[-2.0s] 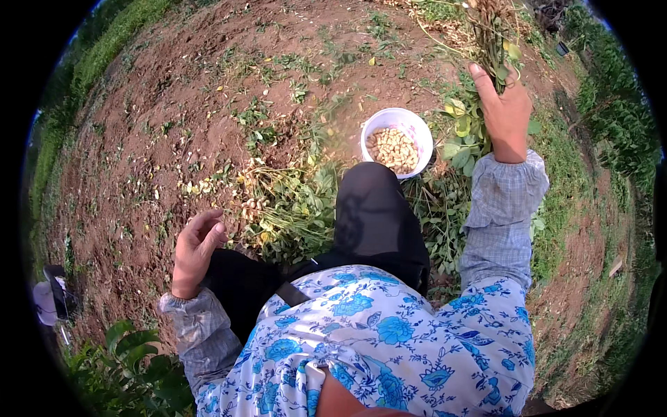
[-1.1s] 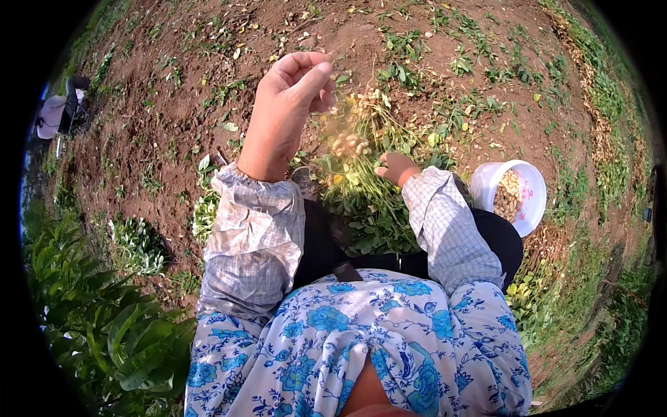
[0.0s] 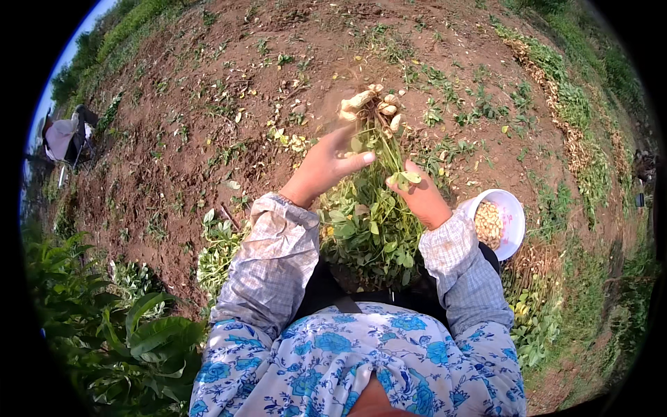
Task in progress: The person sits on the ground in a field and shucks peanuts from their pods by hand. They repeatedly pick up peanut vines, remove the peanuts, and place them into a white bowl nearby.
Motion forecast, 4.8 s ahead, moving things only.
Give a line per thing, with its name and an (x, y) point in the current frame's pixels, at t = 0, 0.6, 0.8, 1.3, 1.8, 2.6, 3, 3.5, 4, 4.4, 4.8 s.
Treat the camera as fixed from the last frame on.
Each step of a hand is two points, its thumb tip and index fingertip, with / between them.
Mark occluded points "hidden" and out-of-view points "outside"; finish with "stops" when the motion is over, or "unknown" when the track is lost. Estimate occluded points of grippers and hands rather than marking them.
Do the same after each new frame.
leafy peanut plant with pods: (384, 162) (378, 173) (382, 176) (367, 175) (363, 168) (382, 170) (376, 174) (370, 176) (364, 171) (384, 177) (370, 176)
left hand: (370, 155)/(351, 131) (384, 163)/(369, 131) (391, 163)/(381, 143) (374, 161)/(367, 156) (372, 149)/(364, 138) (381, 158)/(367, 142) (374, 158)/(359, 151) (372, 163)/(366, 149) (368, 153)/(360, 127) (375, 166)/(377, 144) (379, 158)/(374, 143)
right hand: (386, 182)/(388, 163) (395, 156)/(395, 155) (388, 154)/(389, 153) (375, 181)/(376, 168) (427, 132)/(418, 129) (392, 149)/(406, 144) (383, 144)/(399, 140) (380, 166)/(393, 163) (418, 154)/(417, 150) (396, 145)/(401, 139) (411, 151)/(408, 146)

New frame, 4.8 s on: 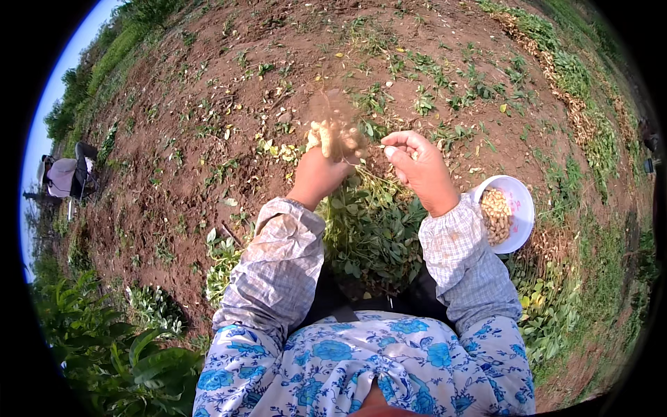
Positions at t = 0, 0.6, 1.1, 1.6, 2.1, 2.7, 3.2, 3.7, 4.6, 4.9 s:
leafy peanut plant with pods: (346, 186) (354, 187) (341, 180) (353, 186) (340, 183) (342, 184) (346, 181) (347, 185) (384, 209) (361, 186)
left hand: (358, 162)/(352, 147) (357, 167)/(343, 158) (357, 159)/(353, 143) (362, 172)/(358, 158) (347, 158)/(332, 162) (347, 157)/(330, 160) (358, 158)/(352, 151) (354, 167)/(337, 163) (388, 188)/(382, 174) (368, 162)/(362, 152)
right hand: (386, 151)/(383, 146) (370, 164)/(379, 159) (506, 194)/(513, 193) (372, 153)/(378, 139) (368, 164)/(367, 158) (351, 189)/(365, 189) (375, 147)/(375, 135) (362, 162)/(374, 145) (401, 201)/(405, 194) (411, 224)/(409, 216)

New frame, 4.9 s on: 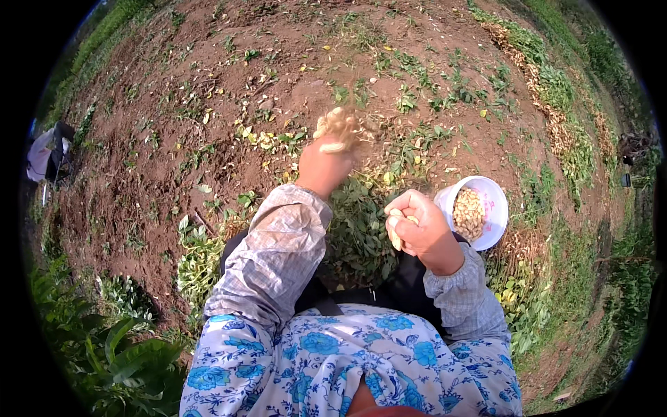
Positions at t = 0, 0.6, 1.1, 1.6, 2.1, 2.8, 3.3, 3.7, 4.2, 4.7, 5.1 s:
leafy peanut plant with pods: (342, 175) (328, 166) (339, 160) (326, 164) (337, 173) (344, 177) (324, 175) (337, 179) (336, 179) (330, 171) (332, 173)
left hand: (350, 152)/(344, 141) (342, 148)/(339, 106) (348, 145)/(334, 113) (343, 134)/(328, 108) (333, 146)/(327, 121) (338, 160)/(333, 126) (334, 141)/(326, 115) (348, 152)/(345, 121) (321, 156)/(324, 129) (344, 151)/(340, 122) (342, 155)/(338, 131)
right hand: (393, 214)/(392, 206) (383, 179)/(389, 151) (343, 164)/(343, 163) (357, 147)/(363, 135) (352, 150)/(362, 142) (363, 139)/(374, 131) (375, 139)/(366, 139) (356, 144)/(364, 132) (360, 152)/(366, 149) (378, 132)/(373, 137) (349, 152)/(356, 141)

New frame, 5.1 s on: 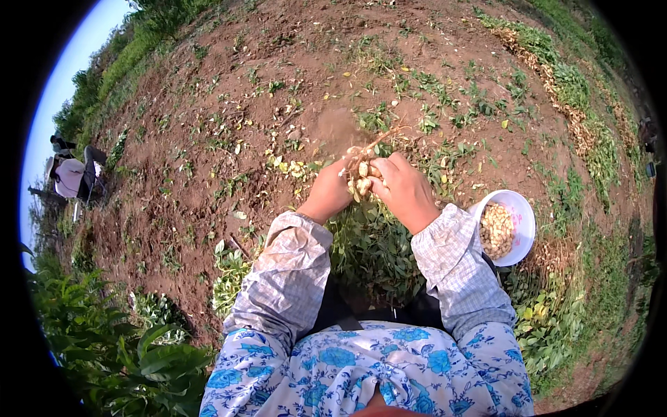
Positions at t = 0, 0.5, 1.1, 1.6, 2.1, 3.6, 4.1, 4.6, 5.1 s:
leafy peanut plant with pods: (359, 200) (361, 204) (367, 204) (372, 215) (353, 209) (365, 209) (373, 208) (364, 210) (361, 219)
left hand: (368, 182)/(363, 159) (362, 179)/(368, 162) (362, 179)/(363, 158) (368, 197)/(378, 178) (358, 186)/(368, 163) (379, 197)/(387, 166) (391, 201)/(392, 163) (372, 199)/(387, 169) (376, 200)/(395, 180)
right hand: (373, 180)/(378, 169) (383, 176)/(386, 176) (369, 177)/(381, 169) (396, 194)/(402, 192) (506, 200)/(511, 197) (384, 178)/(382, 169) (392, 160)/(386, 155) (400, 156)/(393, 154) (378, 178)/(371, 167)

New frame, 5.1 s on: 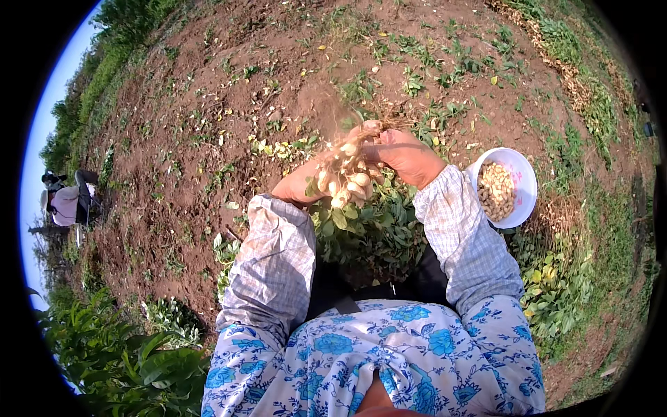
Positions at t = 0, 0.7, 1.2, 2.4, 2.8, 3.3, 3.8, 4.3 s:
leafy peanut plant with pods: (344, 193) (333, 175) (347, 175) (344, 167) (342, 167) (339, 174) (331, 171) (337, 177)
left hand: (355, 171)/(376, 147) (338, 145)/(339, 120) (344, 151)/(344, 133) (346, 136)/(345, 125) (343, 135)/(335, 120) (339, 142)/(336, 129) (333, 136)/(332, 125) (340, 144)/(338, 127)
right hand: (356, 148)/(349, 137) (406, 97)/(398, 99) (355, 129)/(359, 121) (516, 147)/(519, 142) (369, 141)/(375, 121) (347, 152)/(352, 138) (352, 150)/(351, 147) (340, 162)/(350, 156)

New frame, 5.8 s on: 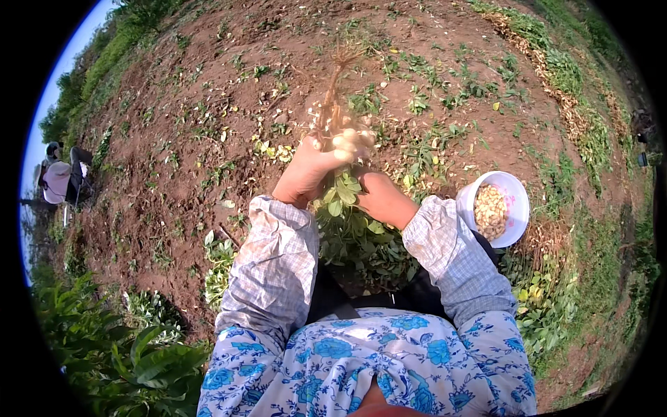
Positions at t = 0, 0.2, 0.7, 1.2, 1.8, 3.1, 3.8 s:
leafy peanut plant with pods: (340, 172) (339, 172) (348, 179) (349, 179) (346, 177) (355, 170) (358, 179)
left hand: (354, 156)/(357, 139) (359, 151)/(349, 131) (365, 162)/(360, 139) (353, 152)/(349, 135) (356, 151)/(348, 134) (360, 146)/(344, 121) (363, 157)/(357, 133)
right hand: (345, 196)/(346, 176) (349, 187)/(354, 174) (369, 153)/(363, 138) (372, 169)/(380, 149) (361, 160)/(362, 152) (432, 163)/(435, 142) (368, 163)/(377, 160)

